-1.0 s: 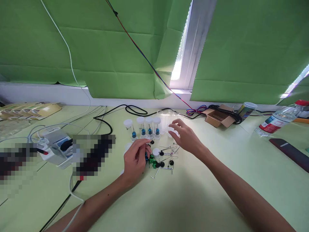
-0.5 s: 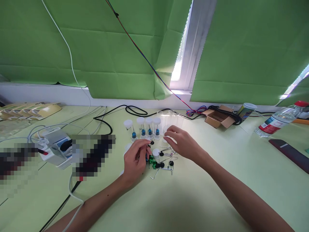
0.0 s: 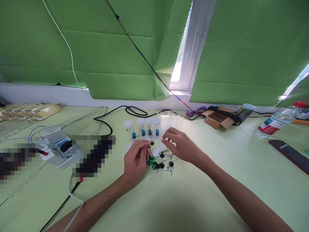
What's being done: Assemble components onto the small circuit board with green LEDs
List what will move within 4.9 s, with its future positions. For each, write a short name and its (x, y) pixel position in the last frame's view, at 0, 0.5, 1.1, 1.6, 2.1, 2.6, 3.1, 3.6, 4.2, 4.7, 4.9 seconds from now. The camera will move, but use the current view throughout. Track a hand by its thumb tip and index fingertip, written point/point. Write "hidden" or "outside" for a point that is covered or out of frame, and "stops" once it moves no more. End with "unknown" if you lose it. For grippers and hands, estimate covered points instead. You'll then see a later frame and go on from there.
blue component with metal shaft: (147, 158) (147, 158) (142, 163) (142, 163) (165, 149) (172, 141) (172, 139) (172, 140) (178, 131) (171, 137) (169, 139)
left hand: (145, 148)/(151, 145) (145, 147)/(152, 146) (148, 154)/(155, 153) (148, 154)/(154, 152) (151, 149)/(154, 146) (162, 156)/(168, 145) (161, 155)/(166, 142) (158, 155)/(165, 145) (154, 156)/(164, 154) stops
right hand: (164, 141)/(163, 143) (166, 138)/(162, 138) (156, 149)/(154, 148) (157, 151)/(157, 159) (167, 135)/(170, 142) (174, 126)/(178, 133) (175, 126)/(178, 133) (175, 127)/(178, 133) (189, 115)/(189, 121) (183, 120)/(184, 126) (180, 123)/(182, 129)

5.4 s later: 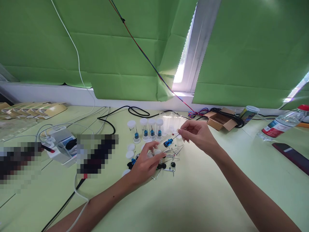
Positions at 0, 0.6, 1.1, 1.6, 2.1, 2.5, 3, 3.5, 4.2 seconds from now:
blue component with metal shaft: (168, 142) (167, 144) (165, 145) (163, 148) (164, 143) (163, 145) (163, 147) (162, 148) (161, 150)
left hand: (157, 157)/(166, 155) (156, 157)/(167, 156) (156, 157)/(167, 155) (156, 157)/(166, 156) (155, 155)/(166, 153) (155, 156)/(166, 154) (156, 157)/(166, 156) (156, 158)/(167, 155) (159, 157)/(158, 144)
right hand: (177, 132)/(181, 135) (175, 136)/(180, 137) (173, 137)/(178, 139) (173, 137)/(178, 138) (175, 133)/(181, 136) (173, 137)/(180, 139) (173, 140)/(180, 141) (173, 139)/(179, 141) (177, 129)/(174, 137)

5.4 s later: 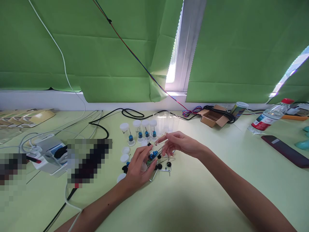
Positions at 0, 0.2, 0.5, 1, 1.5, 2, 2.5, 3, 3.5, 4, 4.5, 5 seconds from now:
blue component with metal shaft: (154, 155) (153, 156) (152, 157) (152, 158) (152, 158) (151, 159) (151, 159) (152, 160) (150, 158) (146, 153) stops
clear plastic tube: (155, 153) (154, 154) (154, 155) (154, 155) (154, 154) (154, 155) (155, 155) (155, 156) (154, 153) (148, 148) stops
left hand: (154, 159)/(153, 146) (154, 160)/(153, 147) (154, 160)/(154, 147) (154, 160)/(153, 148) (154, 160)/(155, 148) (155, 159)/(156, 147) (155, 160)/(156, 147) (156, 161)/(158, 148) (155, 158)/(155, 145) (150, 150)/(145, 139) stops
right hand: (166, 133)/(157, 144) (165, 135)/(157, 145) (163, 137)/(158, 146) (166, 142)/(157, 146) (165, 144)/(158, 146) (165, 144)/(159, 146) (165, 146)/(160, 146) (166, 148)/(162, 147) (165, 142)/(161, 143) (166, 145)/(163, 145) (165, 150)/(162, 150) (167, 150)/(165, 152)

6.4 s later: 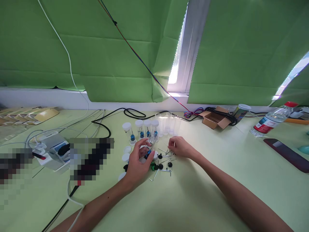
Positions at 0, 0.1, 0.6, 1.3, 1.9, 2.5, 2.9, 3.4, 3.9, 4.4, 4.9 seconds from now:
blue component with metal shaft: (148, 153) (148, 153) (148, 153) (149, 153) (149, 154) (151, 157) (152, 158) (150, 154) (149, 151) (148, 152) (149, 155)
clear plastic tube: (150, 148) (150, 148) (150, 147) (150, 148) (151, 149) (155, 152) (156, 153) (153, 149) (151, 146) (150, 147) (151, 150)
small metal hex key: hidden hidden (163, 151) (162, 150) (166, 131) (164, 142) (162, 147) hidden hidden hidden hidden
left hand: (153, 151)/(148, 140) (153, 151)/(148, 140) (153, 151)/(148, 140) (153, 151)/(149, 140) (154, 152)/(149, 140) (156, 156)/(154, 145) (157, 157)/(156, 146) (154, 152)/(150, 141) (153, 151)/(147, 140) (152, 151)/(146, 140) (154, 154)/(149, 142)
right hand: (170, 147)/(171, 149) (171, 147)/(171, 149) (165, 150)/(164, 152) (170, 151)/(165, 154) (168, 136)/(169, 137) (168, 140)/(167, 142) (167, 140)/(167, 143) (168, 136)/(167, 138) (158, 149)/(155, 146) (155, 159)/(151, 155) (155, 158)/(152, 153)

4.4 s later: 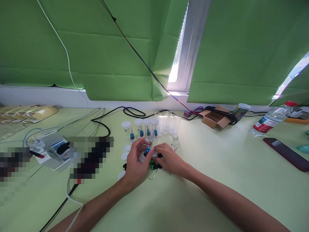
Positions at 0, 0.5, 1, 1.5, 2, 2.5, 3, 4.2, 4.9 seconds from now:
blue component with metal shaft: (147, 151) (148, 154) (147, 153) (149, 154) (150, 155) (152, 157) (151, 159) (153, 162) (154, 164)
clear plastic tube: (149, 146) (150, 149) (151, 148) (154, 149) (155, 150) (157, 152) (156, 153) (158, 157) (159, 159)
white round cap: (155, 155) (157, 154) (161, 139) (163, 137) (164, 139) (166, 141) (167, 140) (169, 146) (171, 149)
left hand: (151, 150)/(145, 139) (153, 152)/(148, 140) (152, 151)/(150, 138) (154, 152)/(153, 141) (155, 154)/(155, 141) (157, 157)/(159, 144) (157, 157)/(160, 144) (159, 160)/(163, 148) (160, 163)/(165, 151)
right hand: (155, 158)/(150, 154) (154, 157)/(152, 152) (161, 140)/(158, 137) (166, 131)/(158, 134) (165, 132)/(159, 138) (164, 135)/(162, 143) (163, 138)/(165, 145) (161, 145)/(165, 149) (165, 145)/(167, 152)

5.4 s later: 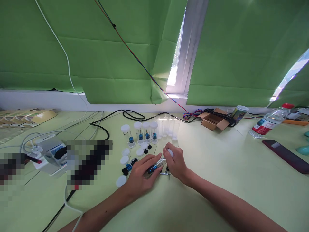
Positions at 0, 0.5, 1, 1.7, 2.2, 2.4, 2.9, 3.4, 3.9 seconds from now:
blue component with metal shaft: (153, 169) (153, 170) (153, 171) (153, 168) (152, 167) (153, 167) (153, 166) (161, 150) (163, 141)
clear plastic tube: (158, 164) (159, 165) (158, 166) (158, 162) (157, 160) (157, 160) (157, 160) (163, 145) (164, 138)
white round cap: (170, 153) (171, 154) (170, 154) (168, 150) (167, 148) (167, 148) (167, 147) (169, 132) (167, 131)
left hand: (159, 168)/(164, 156) (160, 168)/(164, 156) (160, 169)/(164, 157) (158, 166)/(160, 154) (158, 164)/(157, 152) (159, 164)/(158, 152) (159, 163)/(157, 152) (153, 159)/(152, 150) (153, 158)/(154, 152)
right hand: (164, 149)/(167, 157) (166, 150)/(168, 158) (166, 150)/(168, 158) (158, 150)/(161, 150) (158, 149)/(158, 148) (158, 148)/(160, 150) (157, 148)/(160, 150) (161, 137)/(165, 134) (161, 135)/(166, 135)

